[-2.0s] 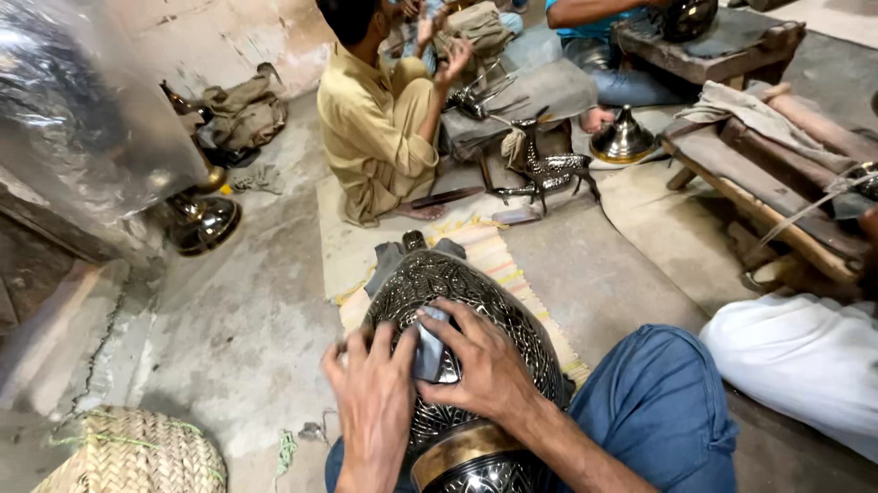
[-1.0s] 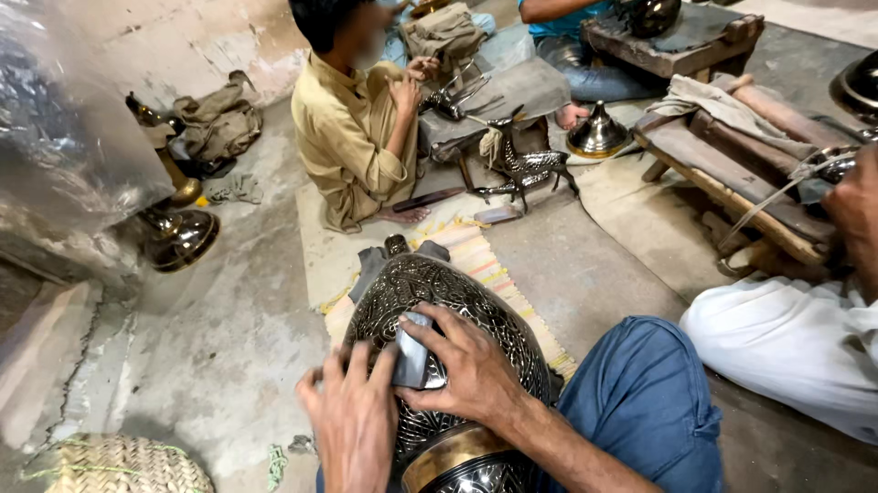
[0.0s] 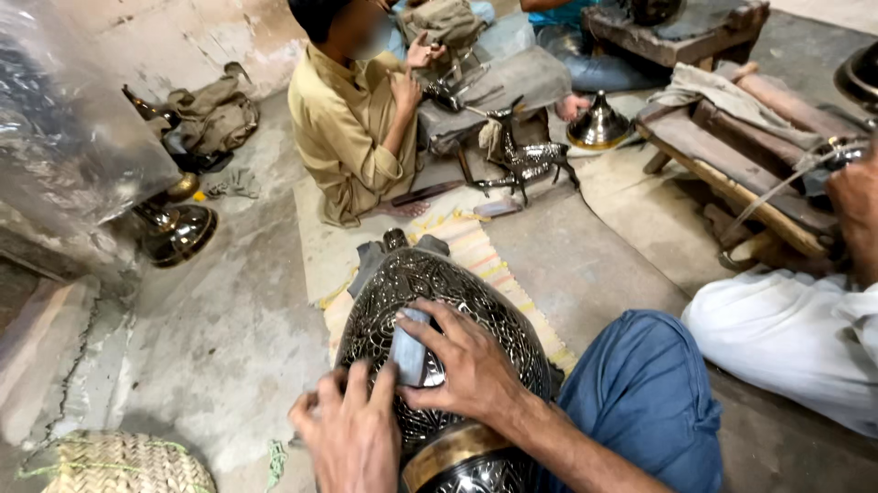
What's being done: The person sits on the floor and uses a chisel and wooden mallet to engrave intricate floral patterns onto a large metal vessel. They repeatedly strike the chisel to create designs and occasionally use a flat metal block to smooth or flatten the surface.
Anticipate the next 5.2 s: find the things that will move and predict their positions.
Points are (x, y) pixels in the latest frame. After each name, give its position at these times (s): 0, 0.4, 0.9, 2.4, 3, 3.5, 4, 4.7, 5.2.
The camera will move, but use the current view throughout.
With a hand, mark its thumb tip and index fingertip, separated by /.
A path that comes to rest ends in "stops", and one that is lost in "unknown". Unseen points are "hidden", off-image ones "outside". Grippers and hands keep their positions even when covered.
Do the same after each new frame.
left hand: (382, 391)/(388, 351) (380, 393)/(387, 352) (383, 387)/(388, 349) (384, 393)/(389, 351) (386, 367)/(389, 336) (387, 369)/(389, 338) (384, 391)/(389, 354) (383, 401)/(379, 375) (446, 428)/(449, 413)
right hand: (406, 396)/(403, 317) (407, 395)/(403, 318) (405, 396)/(404, 318) (407, 394)/(410, 300) (406, 398)/(415, 284) (404, 396)/(410, 284) (401, 395)/(410, 286) (407, 395)/(426, 285) (473, 408)/(462, 393)

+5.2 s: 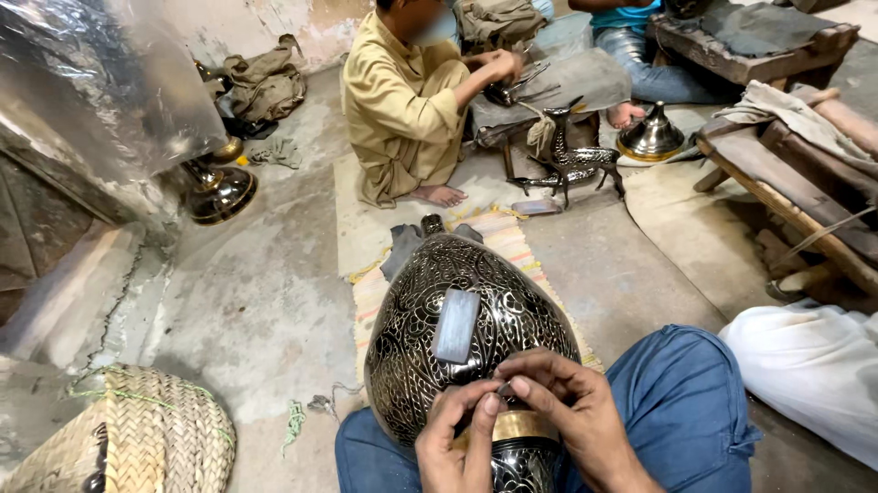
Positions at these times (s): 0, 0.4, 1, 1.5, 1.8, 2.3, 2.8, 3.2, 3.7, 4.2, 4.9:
small metal chisel: (497, 394) (490, 392) (485, 395) (484, 427) outside (405, 433) (428, 403) (460, 417) hidden hidden hidden
wooden stick mallet: hidden hidden hidden hidden (579, 424) (602, 462) (665, 397) (550, 369) (510, 370) (518, 376) (528, 376)
left hand: (491, 403)/(493, 388) (487, 397)/(487, 384) (482, 400)/(482, 387) (499, 445)/(479, 408) outside (423, 441)/(417, 420) (449, 413)/(435, 390) (463, 414)/(461, 396) (469, 422)/(459, 404) (461, 420)/(461, 411) (461, 416)/(457, 403)
right hand: (520, 387)/(508, 371) (512, 391)/(502, 378) (506, 391)/(495, 379) (512, 410)/(502, 398) (548, 479)/(534, 468) (599, 491)/(615, 441) (677, 441)/(694, 397) (581, 409)/(561, 335) (533, 381)/(486, 334) (539, 384)/(491, 335) (542, 384)/(501, 336)

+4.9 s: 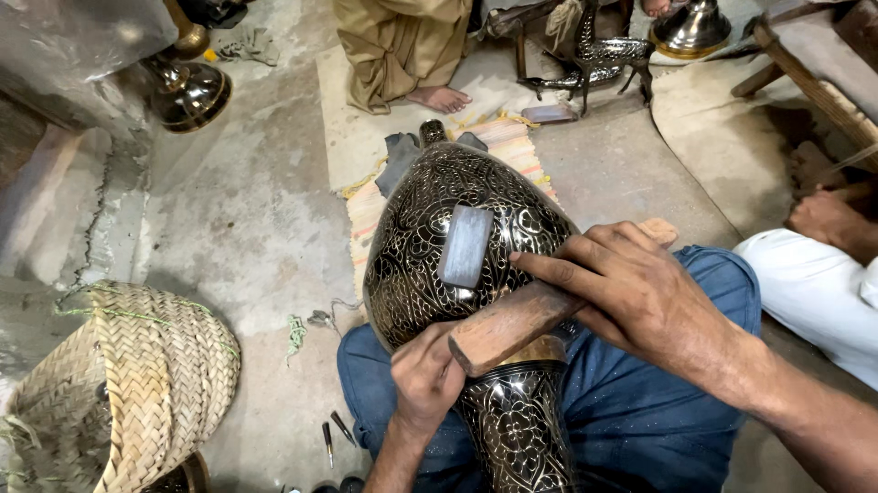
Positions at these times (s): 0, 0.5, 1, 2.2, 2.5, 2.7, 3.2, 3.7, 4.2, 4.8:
small metal chisel: hidden hidden hidden hidden (372, 348) (365, 384) (486, 354) (486, 342) stops
wooden stick mallet: (560, 300) (586, 291) (589, 268) (595, 272) (622, 254) (645, 362) (656, 394) (671, 438) stops
left hand: (468, 335)/(465, 322) (478, 345)/(470, 328) (465, 339)/(465, 325) (468, 341)/(468, 330) (394, 344)/(383, 327) (378, 378)/(365, 371) (502, 355)/(486, 351) (497, 346)/(495, 328) (492, 351)/(492, 330) (488, 356)/(485, 336)
right hand: (565, 307)/(524, 255) (571, 290)/(542, 261) (572, 277)/(552, 249) (591, 286)/(564, 246) (621, 296)/(635, 263) (639, 383)/(652, 341) (528, 325)/(518, 310) (516, 333)/(501, 318) (516, 332)/(501, 323) (515, 335)/(499, 325)

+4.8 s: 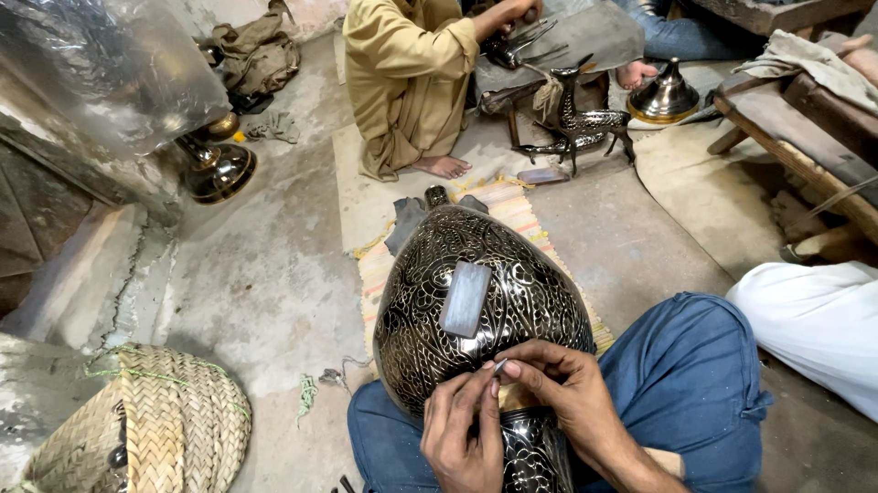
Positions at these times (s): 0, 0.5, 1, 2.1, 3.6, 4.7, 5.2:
flat grey-blue block: (465, 299) (465, 299) (465, 299) (465, 299) (465, 281) (461, 282) (461, 287)
left hand: (490, 391)/(486, 371) (493, 388)/(490, 370) (496, 389)/(492, 372) (485, 390)/(486, 372) (436, 308)/(451, 274) (428, 318)/(444, 287) (432, 311)/(444, 281)
right hand: (513, 369)/(499, 362) (514, 371)/(502, 364) (514, 371)/(503, 366) (512, 373)/(501, 364) (453, 317)/(478, 237) stops

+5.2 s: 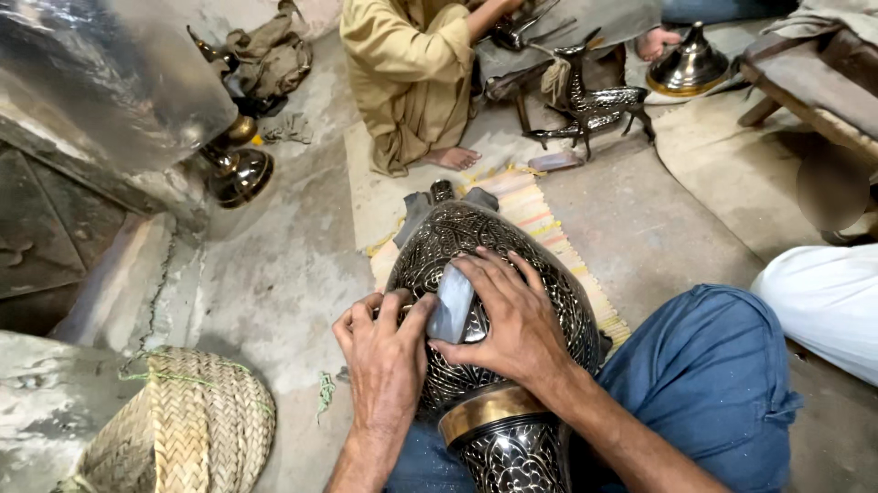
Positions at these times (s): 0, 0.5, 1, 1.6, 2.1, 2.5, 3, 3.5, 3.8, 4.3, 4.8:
left hand: (415, 334)/(426, 303) (413, 337)/(422, 306) (416, 333)/(424, 304) (418, 324)/(429, 292) (419, 330)/(431, 295) (422, 318)/(432, 287) (421, 330)/(435, 294) (425, 310)/(437, 276) (426, 303)/(438, 272) (432, 295)/(445, 263) (441, 302)/(441, 287)

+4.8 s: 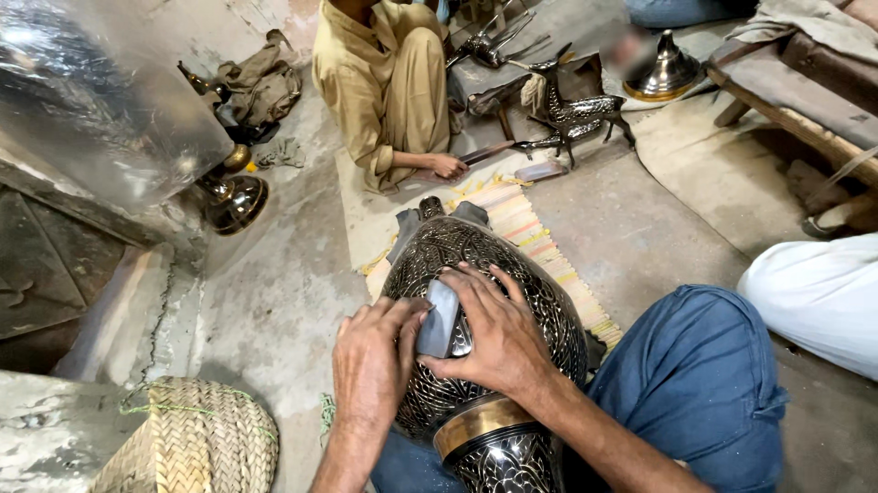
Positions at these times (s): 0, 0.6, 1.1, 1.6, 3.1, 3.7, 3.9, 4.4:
left hand: (419, 324)/(419, 309) (412, 348)/(420, 310) (416, 351)/(422, 312) (411, 353)/(416, 316) (413, 338)/(417, 301) (412, 349)/(416, 312) (413, 327)/(417, 293) (413, 341)/(417, 304)

